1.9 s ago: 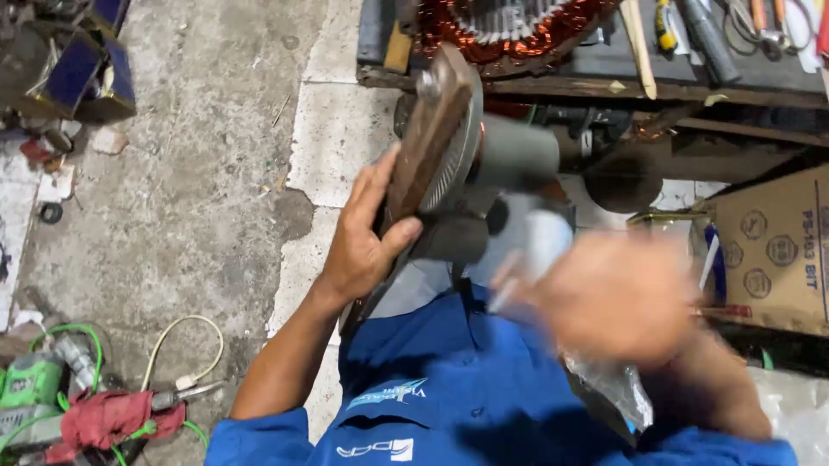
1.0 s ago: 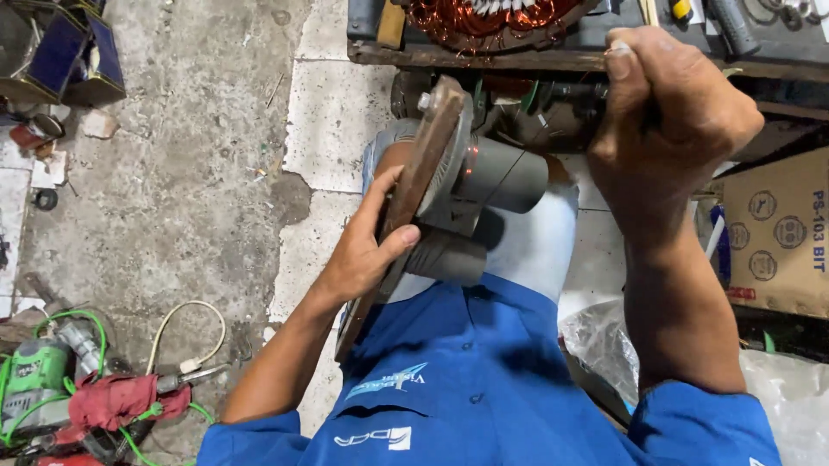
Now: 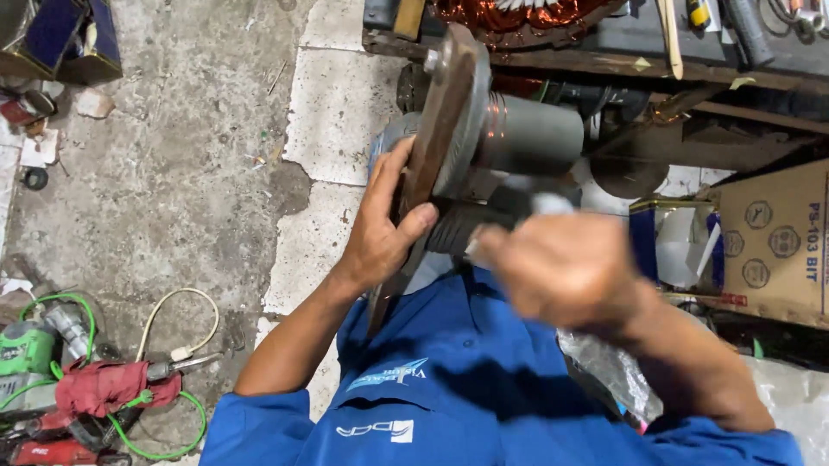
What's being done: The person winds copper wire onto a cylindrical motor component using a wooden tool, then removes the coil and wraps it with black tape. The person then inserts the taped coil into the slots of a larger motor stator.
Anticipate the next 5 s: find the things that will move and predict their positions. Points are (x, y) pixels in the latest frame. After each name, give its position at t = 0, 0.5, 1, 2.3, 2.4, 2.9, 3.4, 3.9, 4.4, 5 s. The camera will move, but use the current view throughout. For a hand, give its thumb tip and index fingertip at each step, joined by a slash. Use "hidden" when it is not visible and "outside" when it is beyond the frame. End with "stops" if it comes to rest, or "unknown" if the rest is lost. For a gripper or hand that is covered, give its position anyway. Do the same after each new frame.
wooden winding jig with grey cylinders: (447, 168) (428, 134) (427, 141) (464, 182) (450, 163) (446, 153) (447, 158) (446, 163) (448, 158) (465, 183)
copper wire coil: (494, 129) (470, 98) (462, 92) (505, 166) (491, 143) (488, 133) (484, 141) (484, 149) (488, 148) (510, 173)
left hand: (432, 211)/(415, 136) (408, 187)/(385, 110) (408, 188)/(383, 111) (437, 228)/(431, 140) (429, 216)/(416, 127) (425, 207)/(411, 125) (430, 205)/(415, 127) (429, 205)/(411, 123) (431, 205)/(411, 121) (440, 220)/(434, 139)
right hand: (505, 225)/(501, 228) (444, 312)/(454, 311) (422, 304)/(442, 297) (544, 66)/(541, 82) (440, 196)/(450, 215) (462, 282)/(445, 268) (443, 304)/(456, 287) (480, 294)/(488, 312) (490, 268)/(507, 271) (611, 68)/(589, 88)

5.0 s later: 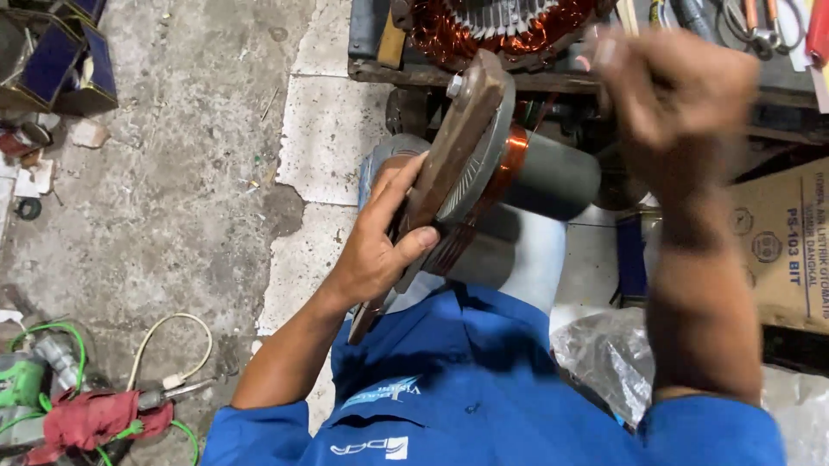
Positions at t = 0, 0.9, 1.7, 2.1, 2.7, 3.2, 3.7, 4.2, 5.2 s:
wooden winding jig with grey cylinders: (453, 192) (448, 185) (426, 157) (437, 175) (427, 177) (424, 170) (422, 176) (430, 173) (427, 184)
copper wire coil: (496, 181) (485, 179) (463, 152) (479, 169) (466, 170) (464, 160) (457, 170) (468, 170) (464, 179)
left hand: (430, 228)/(422, 151) (426, 221)/(412, 147) (411, 210)/(394, 132) (419, 225)/(407, 141) (410, 216)/(393, 144) (407, 212)/(389, 139) (405, 218)/(389, 145) (412, 218)/(396, 145) (408, 228)/(392, 148)
right hand: (585, 79)/(567, 99) (541, 177)/(535, 197) (424, 316)/(444, 306) (447, 270)/(457, 269) (461, 327)/(450, 320) (448, 313)/(470, 313) (475, 337)/(506, 326) (499, 309)/(517, 312) (499, 253)/(502, 258)

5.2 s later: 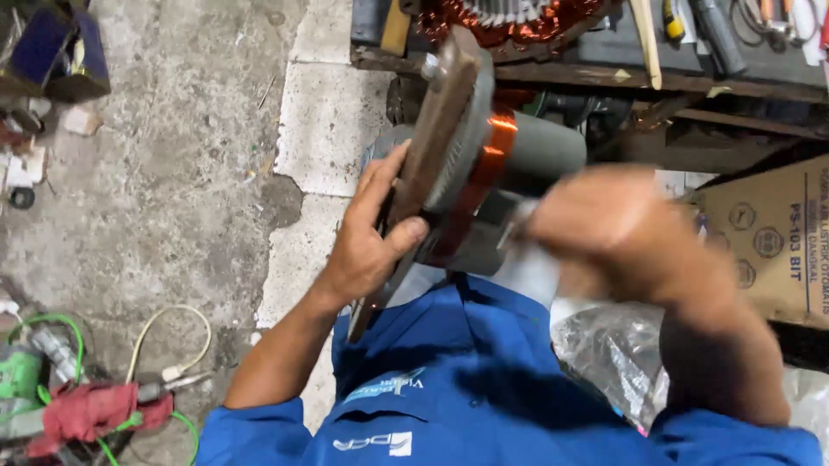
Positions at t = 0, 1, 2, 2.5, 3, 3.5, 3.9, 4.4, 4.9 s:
wooden winding jig with grey cylinders: (443, 179) (454, 171) (443, 175) (446, 172) (430, 165) (399, 166) (388, 178) (396, 150) (384, 149)
copper wire coil: (481, 175) (492, 171) (484, 173) (487, 174) (464, 160) (414, 160) (389, 172) (398, 135) (366, 127)
left hand: (423, 224)/(406, 140) (432, 215)/(419, 138) (423, 221)/(406, 138) (430, 219)/(411, 134) (419, 205)/(398, 133) (374, 197)/(385, 149) (373, 218)/(372, 177) (429, 187)/(438, 124) (368, 141)/(407, 91)
right hand: (515, 253)/(517, 258) (527, 209)/(534, 235) (566, 195)/(573, 211) (520, 256)/(520, 250) (480, 288)/(475, 293) (444, 238)/(450, 216) (427, 259)/(449, 234) (468, 227)/(501, 203) (490, 229)/(489, 211)

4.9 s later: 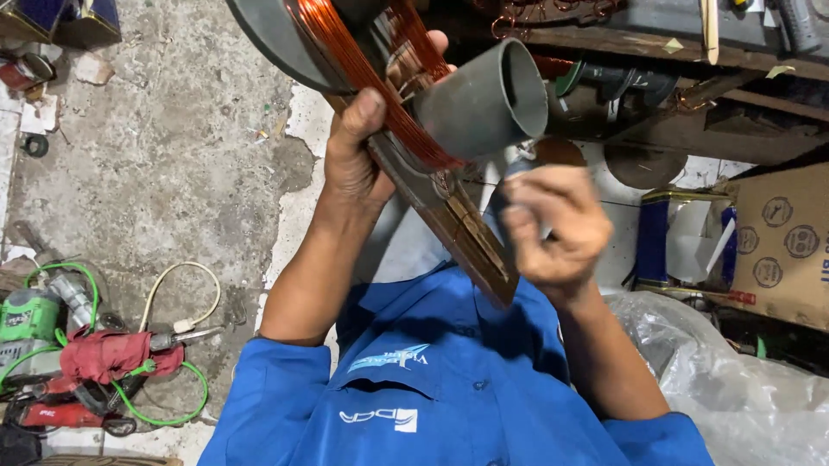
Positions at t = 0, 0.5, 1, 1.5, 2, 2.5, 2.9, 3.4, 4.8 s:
wooden winding jig with grey cylinders: (395, 110) (389, 97) (394, 97) (380, 87) (350, 82) (359, 92) (339, 95) (366, 106) (449, 170)
copper wire coil: (376, 84) (375, 83) (382, 85) (370, 67) (343, 61) (339, 69) (309, 49) (364, 76) (448, 160)
left hand: (377, 100)/(424, 42) (373, 108)/(418, 56) (359, 80)/(398, 43) (347, 74)/(399, 24) (318, 75)/(381, 26) (345, 76)/(355, 31) (285, 58)/(325, 30) (352, 100)/(391, 58) (363, 164)/(333, 130)
right hand: (510, 207)/(510, 186) (444, 207)/(447, 204) (463, 206)/(469, 193) (486, 226)/(491, 227) (545, 232)/(545, 227) (508, 190)/(506, 197) (597, 251)/(597, 247) (568, 209)/(602, 140) (512, 213)/(506, 195)

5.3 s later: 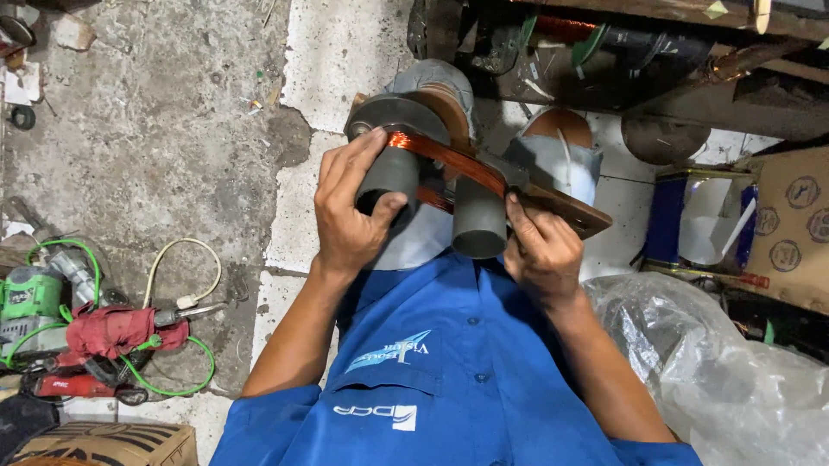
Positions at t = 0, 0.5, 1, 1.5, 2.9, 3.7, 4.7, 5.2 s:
wooden winding jig with grey cylinders: (451, 175) (442, 183) (431, 196) (450, 192) (476, 188) (481, 174) (451, 153) (469, 169)
copper wire coil: (447, 166) (440, 180) (425, 189) (432, 180) (450, 194) (456, 187) (442, 140) (443, 147)
left hand: (409, 202)/(384, 135) (402, 230)/(380, 152) (395, 209)/(370, 155) (399, 192)/(378, 150) (408, 124)/(378, 155) (452, 170)/(384, 141) (460, 114)/(421, 91) (442, 115)/(426, 94)
right hand: (520, 219)/(506, 196) (481, 252)/(511, 191) (461, 271)/(501, 206) (466, 258)/(498, 199) (490, 225)/(509, 198) (490, 200)/(528, 188) (425, 204)/(485, 87) (472, 192)/(485, 84)

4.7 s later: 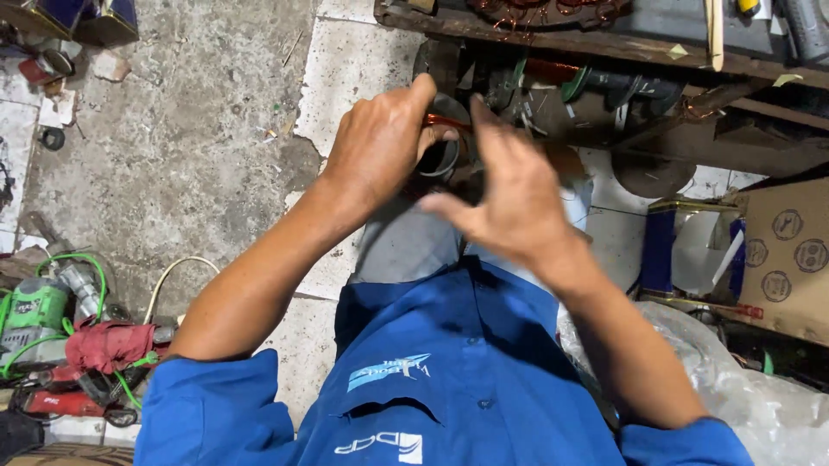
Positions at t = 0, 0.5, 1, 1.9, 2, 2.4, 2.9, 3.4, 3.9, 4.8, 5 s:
wooden winding jig with grey cylinders: (443, 153) (459, 167) (448, 164) (294, 164) (272, 163) (264, 163) (341, 153) (345, 105) stops
copper wire coil: (438, 153) (439, 159) (449, 160) (777, 76) (723, 70) (556, 91) (514, 104) (546, 83) (519, 41) (518, 97) (516, 87)
left hand: (454, 131)/(420, 110) (439, 131)/(424, 112) (436, 136)/(417, 111) (256, 179)/(212, 120) (216, 193)/(166, 149) (250, 198)/(195, 200) (346, 169)/(308, 175) (342, 104)/(320, 96) (481, 24)/outside (517, 61)/(541, 52) (502, 53)/(526, 43)
right hand: (421, 205)/(475, 106) (465, 203)/(474, 102) (471, 199)/(485, 198) (634, 136)/(664, 158) (613, 142)/(642, 156) (546, 123)/(582, 162) (538, 122)/(560, 154) (568, 97)/(582, 123) (552, 50)/(576, 80) (530, 73)/(525, 52) (539, 60)/(528, 23)

